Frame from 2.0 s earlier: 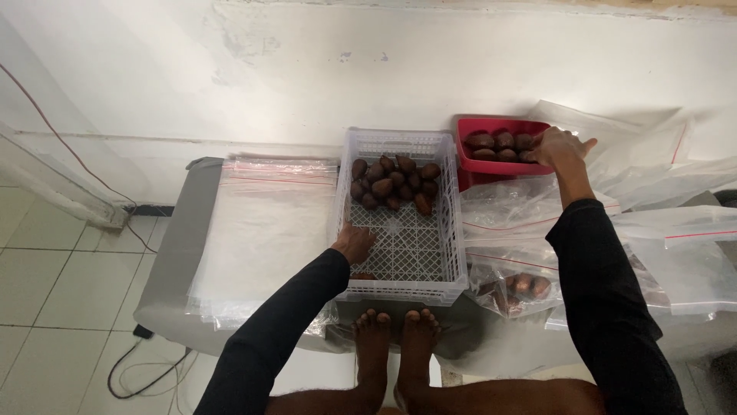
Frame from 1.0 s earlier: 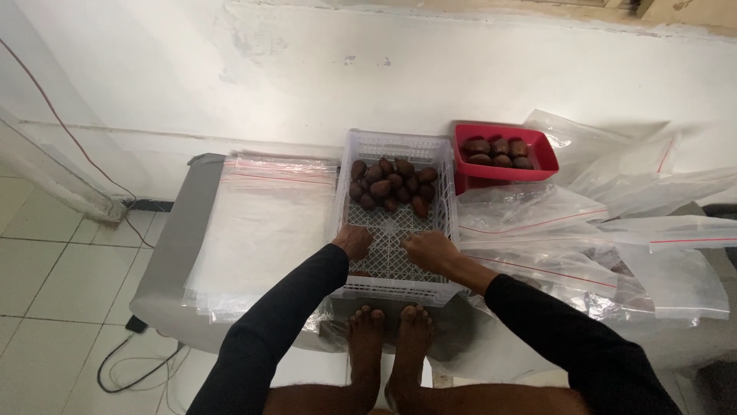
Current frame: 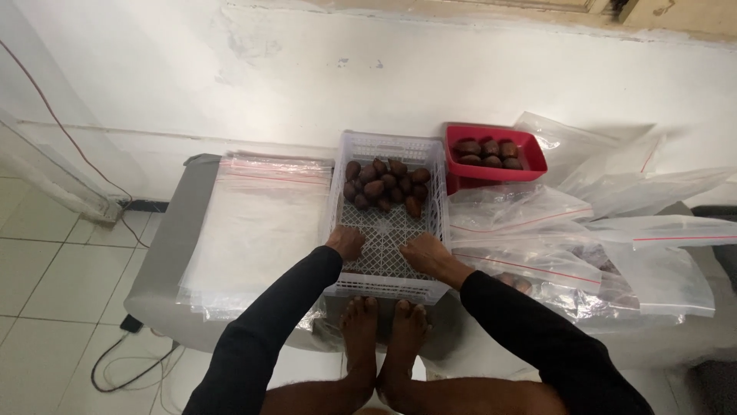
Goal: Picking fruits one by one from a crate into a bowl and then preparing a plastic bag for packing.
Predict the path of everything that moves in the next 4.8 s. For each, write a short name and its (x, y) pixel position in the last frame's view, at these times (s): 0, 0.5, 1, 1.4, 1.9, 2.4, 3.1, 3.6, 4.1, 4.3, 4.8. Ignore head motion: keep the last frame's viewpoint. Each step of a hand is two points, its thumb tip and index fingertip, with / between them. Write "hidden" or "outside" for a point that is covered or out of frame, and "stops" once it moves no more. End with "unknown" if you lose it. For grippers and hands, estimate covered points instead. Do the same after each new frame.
clear zip bag with red stripe: (263, 231) (263, 231) (263, 231) (263, 231) (263, 231) (261, 235) (262, 203) (292, 141) (327, 143) (362, 78) (394, 186)
left hand: (360, 247)/(351, 248) (362, 253)/(355, 246) (365, 241)/(361, 241) (300, 182)/(298, 171) (286, 236)/(280, 223) (276, 231)/(277, 217) (231, 180)/(233, 180) (295, 118)/(312, 123) (243, 93)/(259, 100) (201, 53)/(219, 30) (352, 243)/(354, 210)
right hand: (410, 257)/(407, 251) (411, 253)/(420, 262) (410, 254)/(417, 263) (409, 257)/(414, 264) (410, 258)/(416, 266) (411, 262)/(414, 263) (409, 260)/(412, 260) (380, 196)/(404, 151) (426, 142)/(440, 157) (504, 81)/(495, 69) (416, 246)/(409, 246)

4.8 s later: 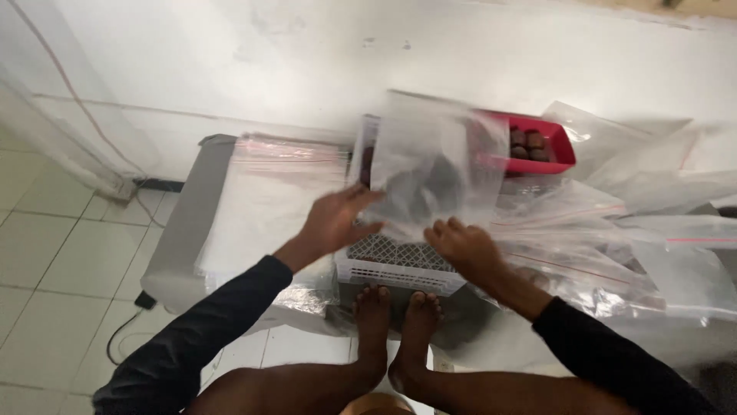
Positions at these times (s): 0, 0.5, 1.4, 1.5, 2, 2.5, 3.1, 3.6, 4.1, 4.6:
clear zip bag with red stripe: (435, 171) (427, 203) (414, 203) (414, 206) (410, 214) (413, 218) (411, 231) (413, 261) (410, 222) (421, 218)
left hand: (380, 229)/(383, 196) (350, 248)/(354, 235) (344, 218)/(346, 209) (347, 220)/(344, 207) (336, 214)/(343, 210) (335, 218)/(346, 224) (337, 208)/(360, 222) (365, 236)/(365, 232) (363, 246)/(346, 194) (343, 222)/(338, 207)
right hand: (443, 235)/(436, 235) (450, 257)/(451, 252) (483, 215)/(480, 213) (481, 216)/(478, 215) (481, 223)/(473, 222) (482, 232)/(472, 234) (489, 225)/(481, 231) (465, 240)/(457, 242) (467, 247)/(477, 207) (497, 226)/(498, 196)

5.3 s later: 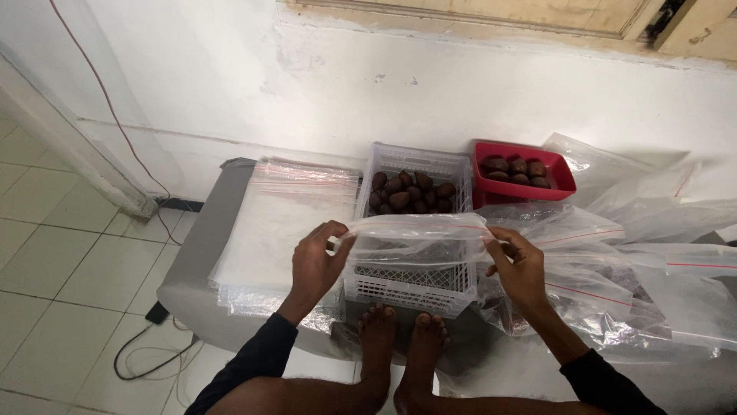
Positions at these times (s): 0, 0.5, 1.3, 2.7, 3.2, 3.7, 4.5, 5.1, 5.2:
clear zip bag with red stripe: (417, 239) (425, 239) (419, 243) (414, 248) (412, 269) (419, 245) (419, 227) stops
left hand: (352, 239)/(347, 236) (361, 245)/(355, 232) (353, 230)/(357, 226) (342, 234)/(340, 244) (361, 251)/(359, 251) (360, 254)/(364, 231) (358, 251)/(357, 218) (355, 249)/(348, 238) (359, 253)/(352, 237)
right hand: (487, 236)/(484, 228) (499, 239)/(500, 227) (486, 237)/(485, 224) (498, 237)/(492, 253) (456, 259)/(449, 272) (474, 251)/(471, 233) (485, 256)/(487, 217) (486, 251)/(496, 236) (491, 246)/(494, 234)

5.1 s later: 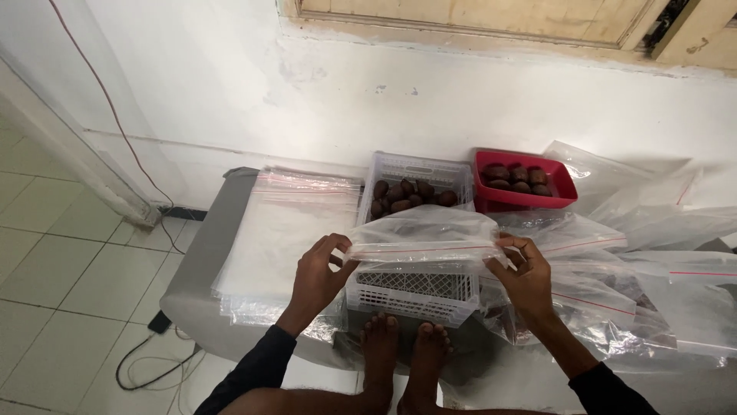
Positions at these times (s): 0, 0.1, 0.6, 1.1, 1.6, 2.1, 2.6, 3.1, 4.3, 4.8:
clear zip bag with red stripe: (424, 236) (424, 238) (423, 250) (423, 255) (421, 250) (419, 256) (425, 258) (424, 257) (416, 234) (416, 238)
left hand: (358, 258)/(350, 247) (361, 263)/(354, 246) (361, 258)/(350, 251) (357, 261)/(353, 250) (353, 243)/(356, 236) (345, 242)/(353, 243) (339, 241)/(352, 244) (364, 249)/(351, 277) (377, 302)/(352, 221) (350, 257)/(354, 234)
right hand: (488, 260)/(498, 244) (493, 254)/(497, 242) (495, 254)/(495, 252) (494, 251)/(493, 248) (490, 250)/(488, 238) (497, 259)/(487, 256) (508, 252)/(495, 254) (488, 255)/(485, 282) (461, 307)/(475, 235) (476, 268)/(478, 240)

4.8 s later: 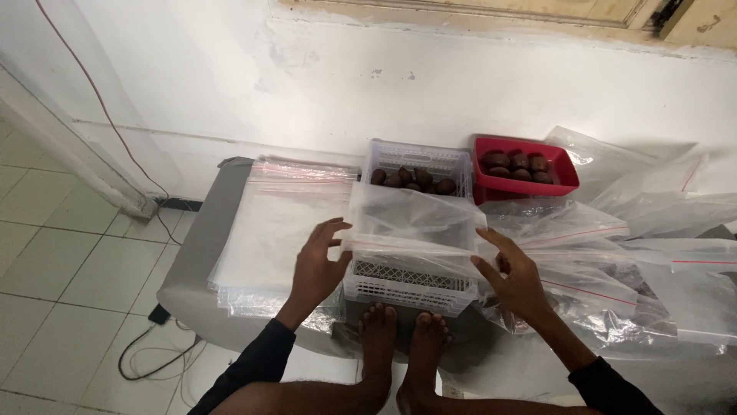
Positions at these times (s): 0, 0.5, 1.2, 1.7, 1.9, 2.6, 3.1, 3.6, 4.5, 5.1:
clear zip bag with red stripe: (415, 228) (424, 229) (416, 251) (416, 237) (423, 240) (420, 244) (411, 236) (415, 241) (417, 247) (408, 253)
left hand: (346, 248)/(351, 224) (364, 255)/(359, 237) (364, 252)/(349, 232) (353, 239)/(348, 226) (361, 244)/(358, 235) (357, 237)/(359, 230) (345, 233)/(337, 217) (354, 232)/(352, 221) (343, 238)/(349, 237) (323, 226)/(330, 231)
right hand: (475, 258)/(478, 229) (499, 243)/(503, 241) (484, 251)/(487, 251) (488, 243)/(488, 234) (494, 240)/(494, 231) (490, 250)/(490, 238) (483, 246)/(482, 238) (486, 245)/(484, 234) (494, 244)/(484, 236) (487, 254)/(468, 258)

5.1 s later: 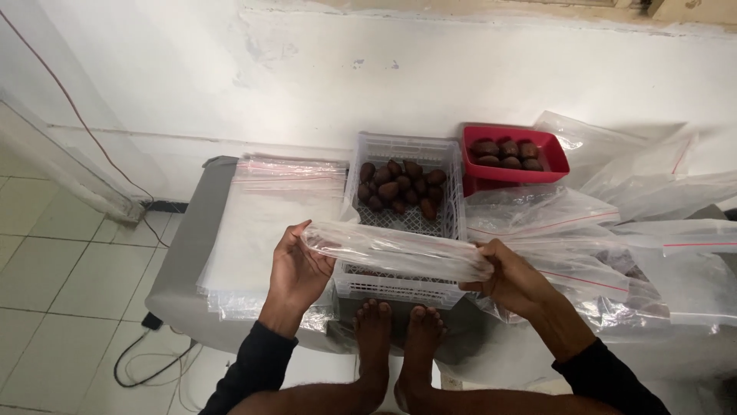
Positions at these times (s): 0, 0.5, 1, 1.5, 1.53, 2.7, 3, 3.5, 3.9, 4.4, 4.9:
clear zip bag with red stripe: (397, 250) (410, 251) (402, 267) (403, 271) (403, 270) (409, 239) (413, 249) (412, 249) (414, 246) (405, 243) (405, 221)
left hand: (308, 227)/(316, 232) (345, 243)/(343, 258) (367, 291)/(362, 254) (371, 290)/(376, 268) (371, 287)/(375, 263) (369, 268)/(365, 237) (370, 291)/(371, 249) (381, 273)/(372, 232) (390, 254)/(378, 231) (367, 251)/(357, 227) (336, 249)/(330, 230)
right hand: (477, 248)/(459, 252) (485, 237)/(469, 252) (444, 275)/(440, 262) (448, 274)/(442, 270) (448, 275)/(442, 268) (449, 291)/(468, 217) (457, 270)/(462, 227) (446, 287)/(463, 219) (451, 271)/(469, 209) (468, 257)/(468, 227) (478, 245)/(496, 242)

